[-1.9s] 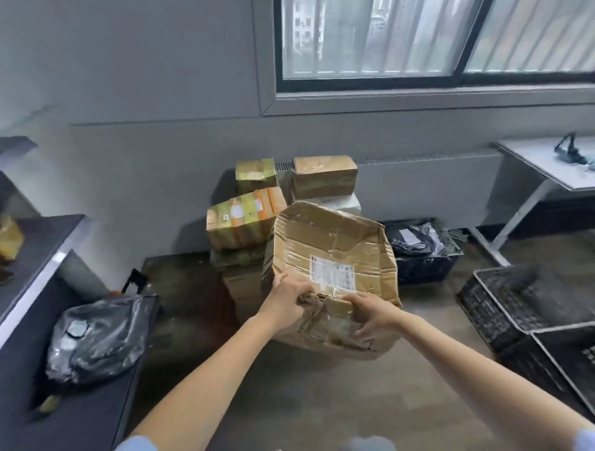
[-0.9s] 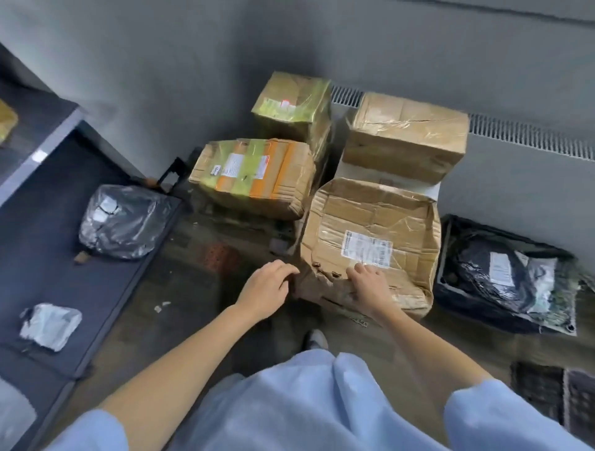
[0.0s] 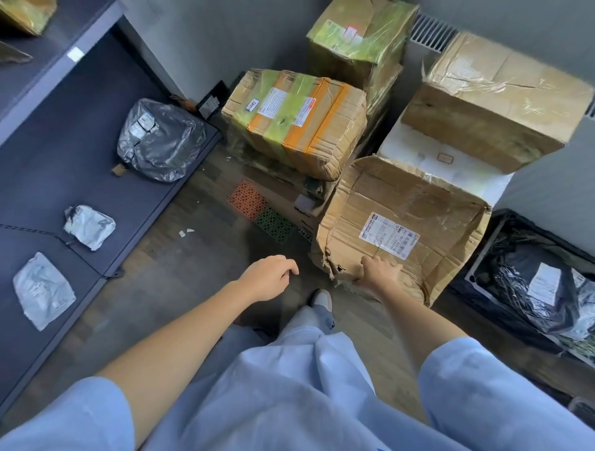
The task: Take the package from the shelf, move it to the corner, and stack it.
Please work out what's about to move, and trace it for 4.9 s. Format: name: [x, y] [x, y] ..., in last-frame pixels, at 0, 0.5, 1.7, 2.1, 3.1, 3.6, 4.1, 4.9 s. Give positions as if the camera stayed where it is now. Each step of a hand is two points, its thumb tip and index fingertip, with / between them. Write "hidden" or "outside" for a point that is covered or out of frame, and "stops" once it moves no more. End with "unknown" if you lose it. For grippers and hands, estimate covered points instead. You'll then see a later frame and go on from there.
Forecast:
large dark gray plastic parcel: [161, 139] [161, 139] [161, 139] [161, 139] [179, 112] outside [302, 17] [177, 36]
left hand: [287, 270]/[296, 270] [256, 259]/[265, 258] [88, 177]/[101, 180] [150, 154]/[157, 157] [171, 127]/[170, 129] [168, 47]/[181, 39] [268, 68]/[292, 65] [134, 50]/[137, 41]
right hand: [347, 282]/[363, 265] [334, 253]/[336, 233] [155, 155]/[155, 157] [186, 146]/[185, 148] [173, 122]/[185, 122] [202, 55]/[238, 84] [294, 62]/[303, 89] [159, 24]/[161, 34]

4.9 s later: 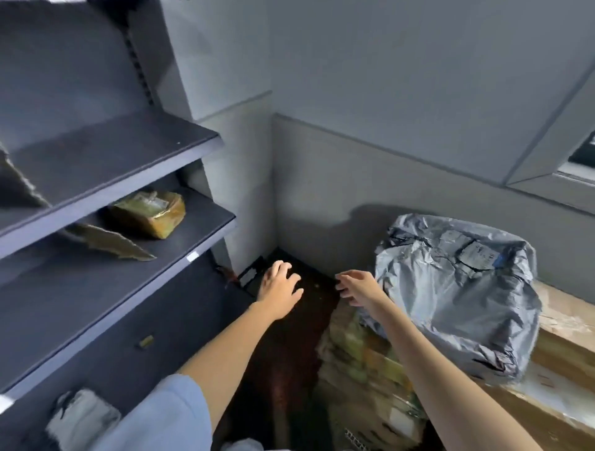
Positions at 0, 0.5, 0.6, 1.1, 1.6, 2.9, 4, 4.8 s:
small yellow-taped cardboard box: [147, 213] [147, 213] [147, 213] [147, 213] [168, 213] [364, 288] outside outside
left hand: [301, 286]/[297, 274] [139, 298]/[144, 296] [139, 298]/[143, 295] [136, 285]/[140, 284] [130, 309]/[132, 308] [289, 381]/[295, 377] [584, 448]/outside [517, 448]/[510, 446]
right hand: [343, 278]/[334, 280] [184, 276]/[186, 278] [182, 272]/[185, 273] [177, 225]/[176, 212] [167, 220]/[163, 215] [395, 313]/[393, 304] outside [578, 424]/[570, 416]

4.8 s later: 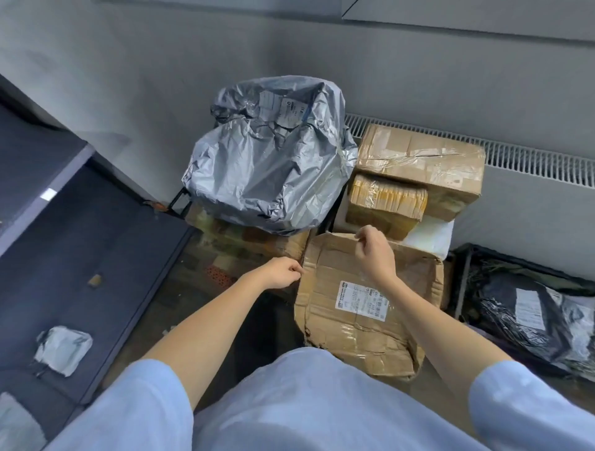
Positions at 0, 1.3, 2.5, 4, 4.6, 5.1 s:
small light gray mailer: [63, 350] [63, 350] [42, 364] [156, 221] [223, 153] [109, 246]
left hand: [300, 272]/[306, 272] outside outside/[107, 445] [98, 316]/[115, 301] [147, 317]/[160, 309] outside
right hand: [361, 241]/[358, 237] outside [68, 364]/[63, 368] [242, 218]/[236, 228] [257, 175]/[274, 158] outside

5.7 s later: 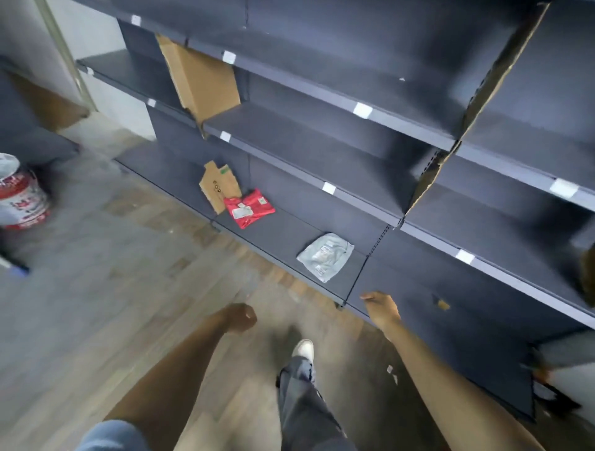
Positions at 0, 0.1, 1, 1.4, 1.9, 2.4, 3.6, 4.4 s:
flat light gray mailer: [325, 257] [325, 257] [325, 257] [326, 253] [267, 257] [293, 253] outside outside
left hand: [251, 319]/[252, 320] [257, 301]/[258, 305] [244, 297]/[247, 299] [246, 303]/[249, 305] [248, 264]/[244, 246] [292, 245]/[295, 240] outside outside
right hand: [368, 302]/[358, 299] [358, 286]/[352, 293] [296, 272]/[297, 271] [313, 270]/[314, 264] [272, 257]/[267, 258] [339, 239]/[340, 248] unknown

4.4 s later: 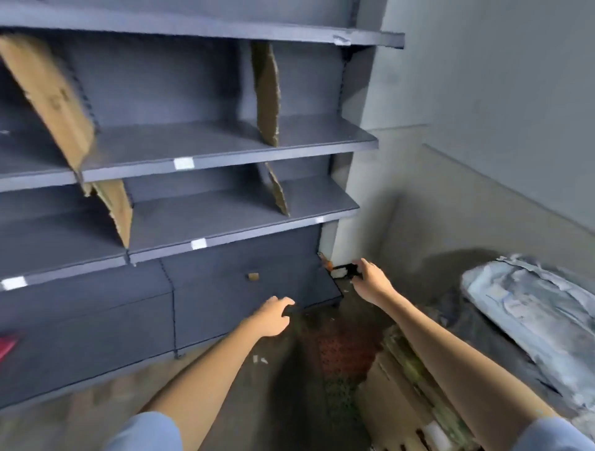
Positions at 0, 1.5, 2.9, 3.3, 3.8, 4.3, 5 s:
red plastic mailer: [6, 348] [6, 348] outside outside [152, 333] [464, 330] [583, 307]
left hand: [287, 314]/[292, 300] outside outside outside [30, 385]/[51, 378] [354, 364]/[362, 360] [424, 270]/[429, 275]
right hand: [357, 279]/[352, 263] outside outside outside [70, 329]/[69, 335] [503, 344]/[487, 333] outside

